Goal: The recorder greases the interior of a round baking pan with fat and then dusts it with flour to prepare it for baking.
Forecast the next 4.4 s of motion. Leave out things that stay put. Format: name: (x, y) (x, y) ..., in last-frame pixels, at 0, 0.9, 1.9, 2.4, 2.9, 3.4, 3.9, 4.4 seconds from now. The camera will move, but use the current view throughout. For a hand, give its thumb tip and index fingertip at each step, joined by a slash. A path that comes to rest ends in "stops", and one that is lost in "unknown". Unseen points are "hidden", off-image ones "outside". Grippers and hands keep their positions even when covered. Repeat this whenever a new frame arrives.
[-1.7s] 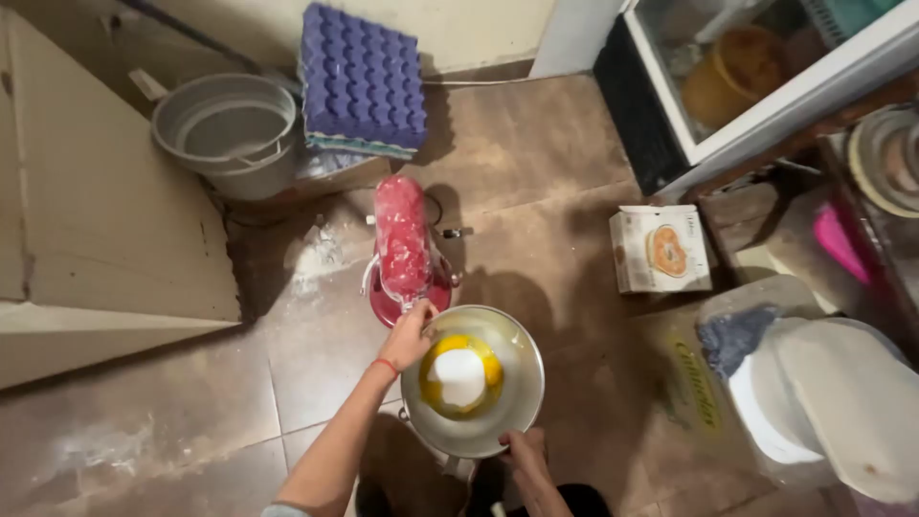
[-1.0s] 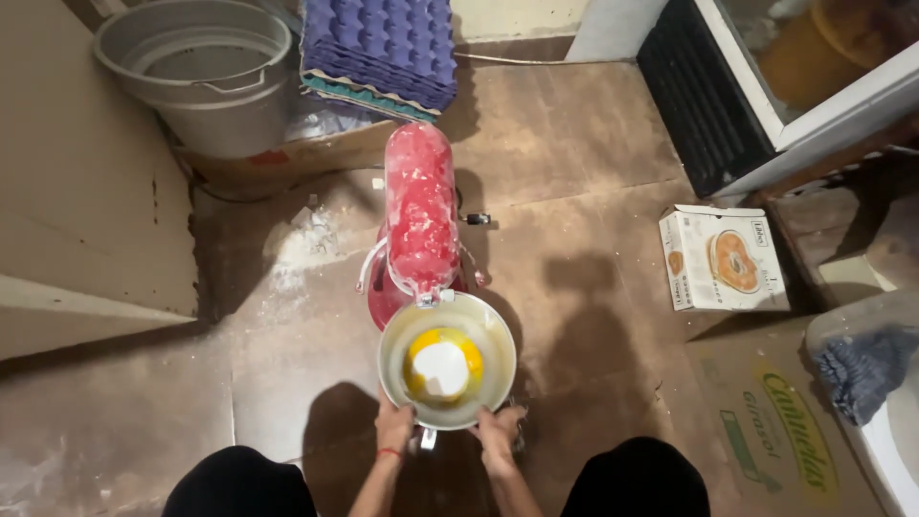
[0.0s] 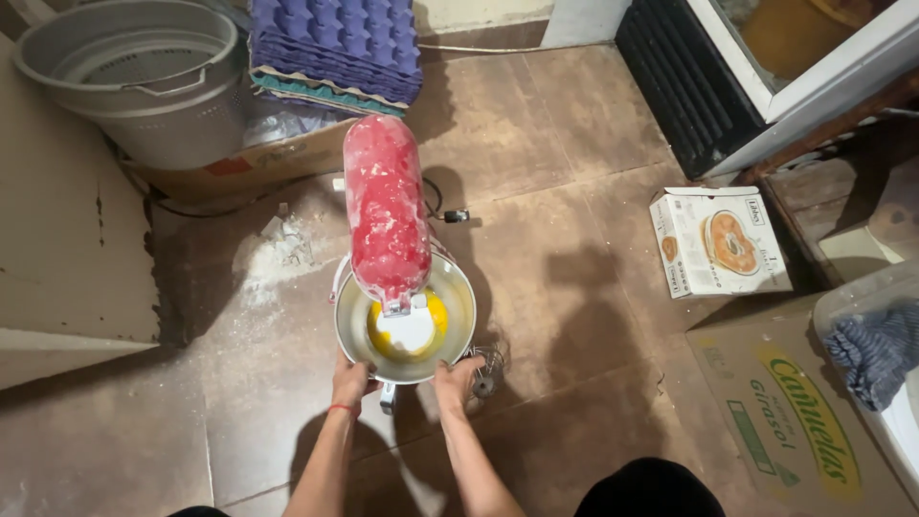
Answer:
steel mixer bowl: (405, 319) (433, 310) (437, 301) (433, 305) (431, 305) (433, 303) (411, 309) (411, 309)
wire whisk attachment: (484, 369) (465, 372) (518, 355) (517, 259) (502, 245) (511, 247) (528, 282) (513, 369)
left hand: (370, 366)/(358, 337) (389, 328)/(367, 294) (389, 259)/(368, 252) (393, 235)/(383, 251) (393, 233)/(385, 260) (398, 235)/(369, 239) (456, 322)/(465, 336) (472, 341)/(490, 332)
right hand: (439, 359)/(465, 357) (446, 345)/(450, 346) (516, 348)/(515, 357) (497, 255)/(500, 259) (482, 246)/(491, 249) (496, 241)/(504, 249) (542, 285)/(541, 284) (563, 406)/(547, 381)

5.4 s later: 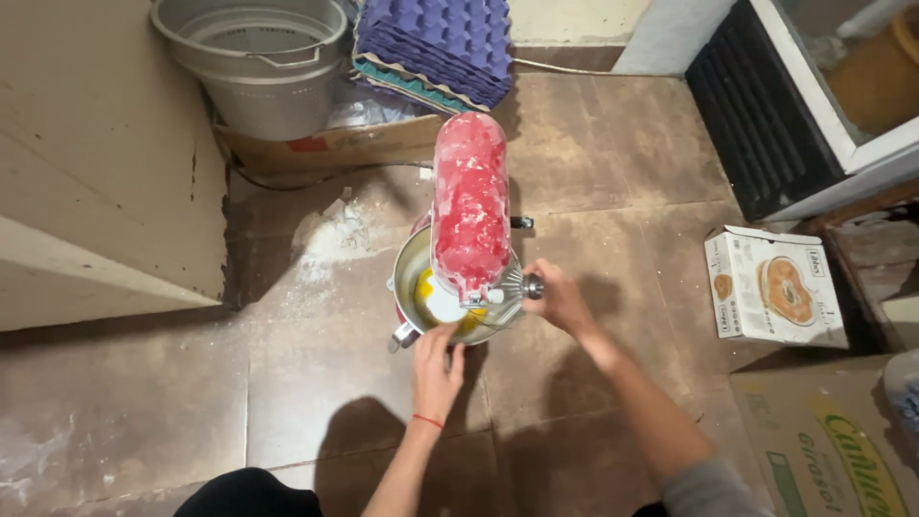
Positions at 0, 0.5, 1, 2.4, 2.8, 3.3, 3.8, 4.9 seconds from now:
left hand: (463, 347)/(455, 327) (444, 288)/(433, 266) (454, 264)/(453, 248) (445, 268)/(440, 259) (456, 268)/(446, 250) (456, 266)/(444, 253) (459, 267)/(445, 252) (448, 266)/(437, 255)
right hand: (523, 300)/(527, 271) (444, 286)/(459, 276) (464, 262)/(487, 240) (458, 266)/(468, 241) (458, 274)/(460, 235) (464, 277)/(469, 257) (466, 260)/(465, 226) (458, 267)/(460, 239)

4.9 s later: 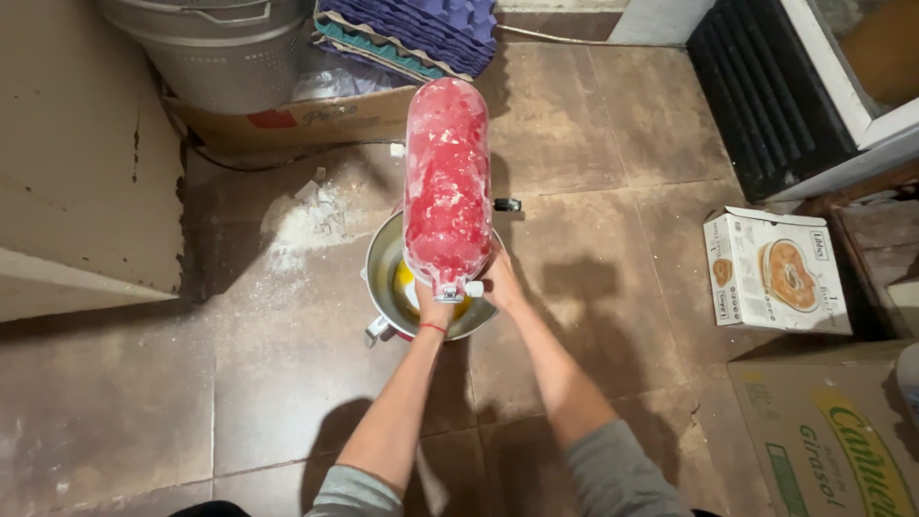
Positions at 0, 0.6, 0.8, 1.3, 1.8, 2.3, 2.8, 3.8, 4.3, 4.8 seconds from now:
mixer lift lever with black knob: (507, 205) (507, 205) (507, 205) (507, 205) (509, 205) (514, 154) (519, 174) stops
left hand: (452, 266)/(440, 254) (460, 273)/(460, 266) (472, 294)/(461, 271) (398, 193)/(386, 160) (520, 215)/(504, 164) (511, 217)/(499, 172) (464, 187)/(456, 165) (407, 167)/(409, 168) stops
right hand: (463, 269)/(466, 239) (451, 263)/(456, 225) (450, 258)/(452, 228) (523, 218)/(526, 205) (514, 197)/(509, 211) (525, 148)/(524, 154) (508, 206)/(538, 170) (458, 284)/(466, 231) stops

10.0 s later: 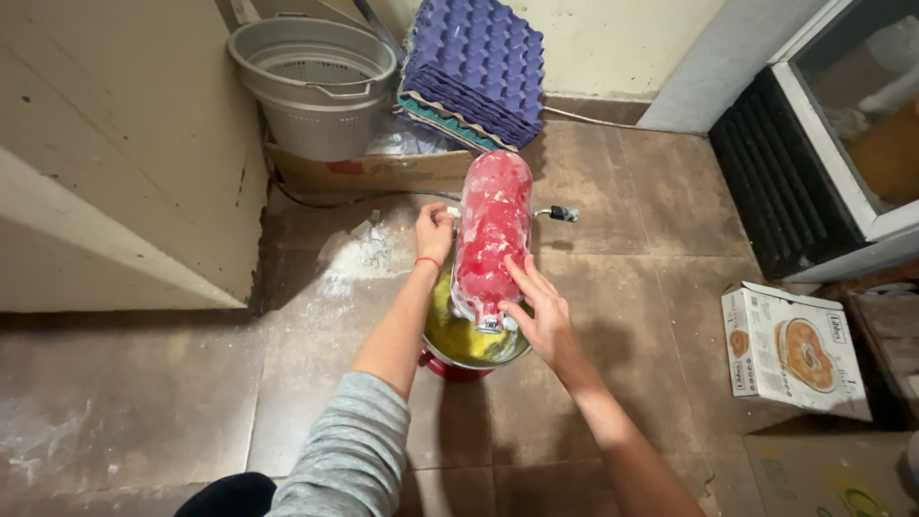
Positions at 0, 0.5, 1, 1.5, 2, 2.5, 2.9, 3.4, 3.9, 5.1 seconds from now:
left hand: (448, 215)/(442, 205) (442, 195)/(440, 201) (445, 145)/(445, 108) unknown
right hand: (500, 305)/(509, 258) (518, 300)/(526, 257) (571, 250)/(576, 237) outside unknown

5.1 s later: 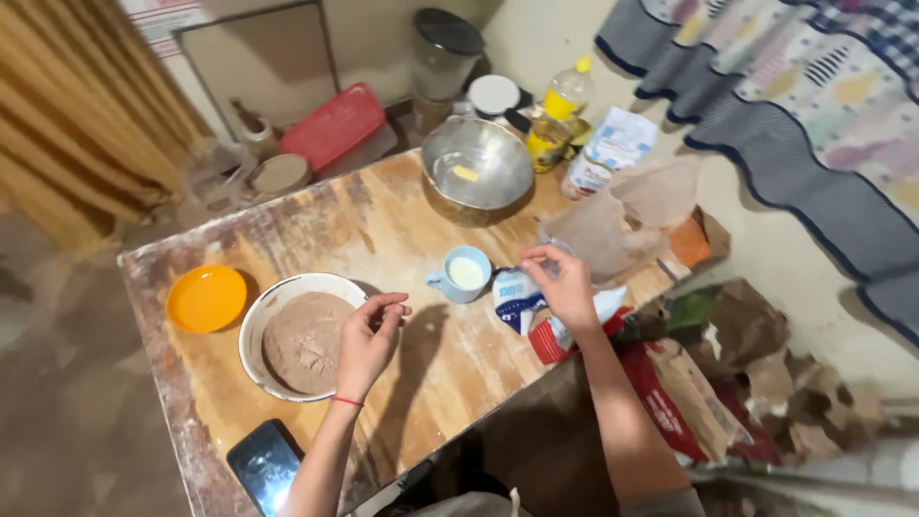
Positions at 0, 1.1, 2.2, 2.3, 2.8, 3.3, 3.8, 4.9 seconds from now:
round metal baking pan: (477, 169) (477, 169) (477, 169) (458, 165) (442, 156) (359, 228) (381, 262) (380, 245)
piece of yellow butter: (465, 174) (465, 174) (465, 174) (465, 174) (422, 152) (324, 210) (343, 242) hidden
left hand: (398, 307)/(405, 298) (290, 343)/(189, 314) (392, 319)/(337, 257) (395, 321)/(347, 264) (342, 291)/(321, 268) (296, 287)/(262, 271) (300, 304)/(269, 279) (317, 293)/(259, 260)
right hand: (525, 262)/(524, 255) (351, 235)/(340, 211) (443, 232)/(441, 196) (449, 204)/(450, 173) (423, 200)/(430, 197) (361, 285)/(347, 261) (354, 250)/(344, 227) (372, 190)/(374, 186)

